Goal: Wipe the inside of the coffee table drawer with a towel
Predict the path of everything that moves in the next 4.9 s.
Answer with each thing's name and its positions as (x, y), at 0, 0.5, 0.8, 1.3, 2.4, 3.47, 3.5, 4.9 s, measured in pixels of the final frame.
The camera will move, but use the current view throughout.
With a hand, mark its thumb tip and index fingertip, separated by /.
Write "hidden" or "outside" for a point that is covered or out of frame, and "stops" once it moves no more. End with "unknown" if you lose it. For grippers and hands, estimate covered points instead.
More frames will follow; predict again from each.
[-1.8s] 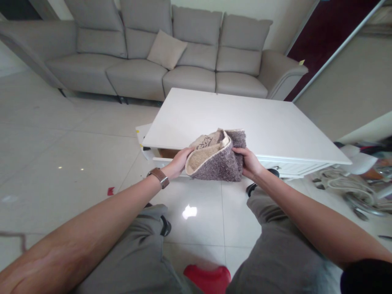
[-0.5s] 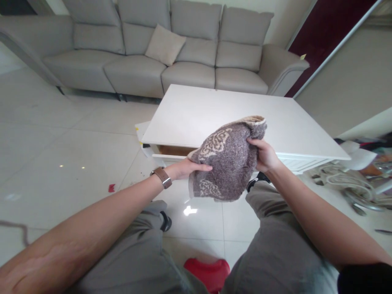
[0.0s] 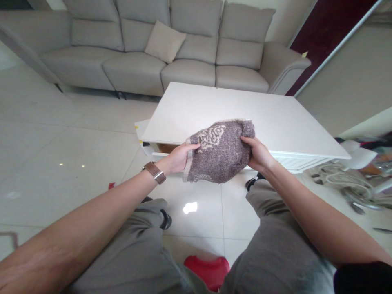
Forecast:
brown patterned towel: (219, 152) (204, 167) (211, 164) (209, 172) (212, 172) (214, 166) stops
left hand: (204, 146)/(208, 145) (217, 158)/(219, 142) (218, 178)/(227, 142) (222, 162)/(224, 139) (208, 153)/(210, 153) (189, 144)/(188, 150) (187, 145)/(187, 150) (210, 156)/(202, 172)
right hand: (239, 137)/(238, 134) (215, 159)/(220, 143) (211, 164)/(217, 150) (211, 164)/(217, 154) (220, 155)/(212, 156) (228, 151)/(231, 147) (229, 150)/(233, 146) (221, 155)/(221, 157)

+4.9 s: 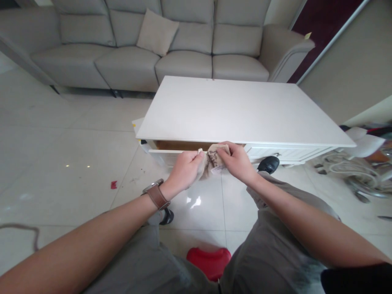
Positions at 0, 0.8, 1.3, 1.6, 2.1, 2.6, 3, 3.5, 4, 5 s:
brown patterned towel: (212, 160) (202, 182) (210, 175) (207, 181) (209, 183) (206, 183) (210, 180) (216, 173) (222, 167) (229, 162)
left hand: (205, 151)/(197, 167) (211, 155)/(203, 168) (191, 136)/(186, 151) (210, 154)/(204, 167) (209, 157)/(203, 169) (212, 161)/(204, 171) (212, 163)/(212, 161) (216, 165)/(214, 161) (212, 176)/(201, 175) (202, 177)/(189, 176)
right hand: (217, 149)/(217, 152) (207, 159)/(209, 162) (219, 151)/(227, 157) (209, 160)/(215, 163) (207, 160)/(214, 160) (211, 159)/(215, 160) (222, 147)/(226, 149) (222, 149)/(226, 150) (247, 129)/(252, 131) (264, 121)/(270, 124)

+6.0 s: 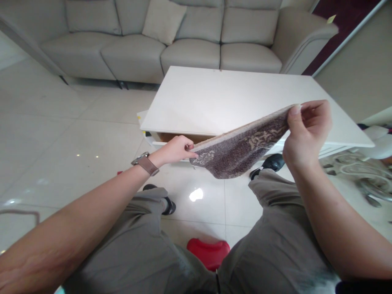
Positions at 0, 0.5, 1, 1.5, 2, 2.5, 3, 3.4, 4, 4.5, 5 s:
brown patterned towel: (242, 148) (245, 147) (244, 145) (220, 139) (207, 148) (227, 49) (214, 119) (213, 117) (213, 118) (228, 116) (214, 113)
left hand: (199, 157)/(186, 155) (198, 160)/(187, 157) (200, 147)/(190, 144) (166, 108)/(164, 119) (164, 79)/(158, 89) (172, 13)/(164, 30) (189, 106)/(185, 112) (196, 107)/(197, 96) (191, 121)/(188, 111) (192, 122)/(194, 118) (188, 129)/(191, 125)
right hand: (292, 107)/(298, 113) (300, 105)/(304, 111) (307, 102)/(312, 108) (284, 113)/(288, 115) (273, 78)/(278, 85) (295, 34)/(292, 43) (250, 112)/(254, 115) (236, 111)/(238, 106) (233, 122)/(241, 119) (250, 99)/(256, 99) (209, 129)/(206, 117)

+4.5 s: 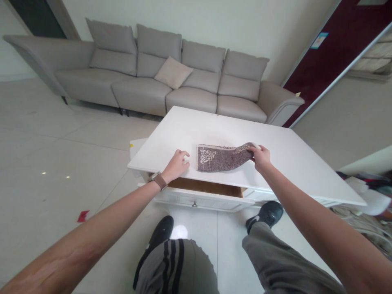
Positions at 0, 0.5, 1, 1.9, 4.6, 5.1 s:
brown patterned towel: (224, 158) (210, 154) (213, 157) stops
left hand: (188, 163)/(191, 158) (183, 170)/(187, 166) (185, 187)/(186, 188) (174, 175)/(176, 161) unknown
right hand: (247, 147)/(252, 148) (206, 172)/(203, 158) (221, 170)/(216, 162) (236, 186)/(235, 171) (234, 191)/(232, 187) (238, 192)/(235, 188)

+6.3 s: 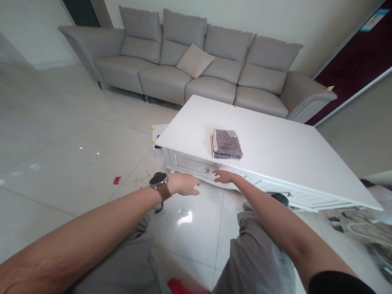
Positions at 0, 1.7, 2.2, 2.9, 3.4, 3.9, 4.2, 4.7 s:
white-fronted wooden drawer: (207, 170) (206, 173) (207, 175) (204, 179) (203, 181) (202, 186) (202, 190) (201, 195)
right hand: (215, 181)/(212, 173) (227, 183)/(223, 176) (226, 184)/(224, 181) (224, 194)/(224, 192) (224, 198)/(224, 196) (223, 209)/(221, 205) (222, 220)/(220, 214) (216, 228)/(219, 220)

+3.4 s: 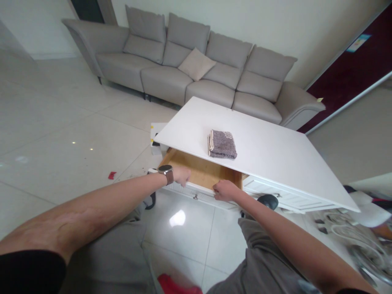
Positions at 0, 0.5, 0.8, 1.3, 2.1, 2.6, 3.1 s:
brown patterned towel: (222, 145) (222, 145) (222, 145) (222, 145) (222, 145) (219, 159) (221, 177)
white-fronted wooden drawer: (198, 179) (197, 183) (197, 187) (195, 191) stops
left hand: (183, 186)/(182, 186) (179, 194)/(182, 193) (176, 205)/(180, 200) (172, 213)/(177, 204) (190, 195)/(190, 195) (212, 189)/(217, 171) (214, 182)/(222, 173)
right hand: (217, 196)/(217, 194) (216, 206)/(214, 202) (215, 216)/(213, 211) (208, 224)/(211, 216) (224, 163)/(225, 151) (221, 165)/(222, 166) (226, 175)/(227, 175)

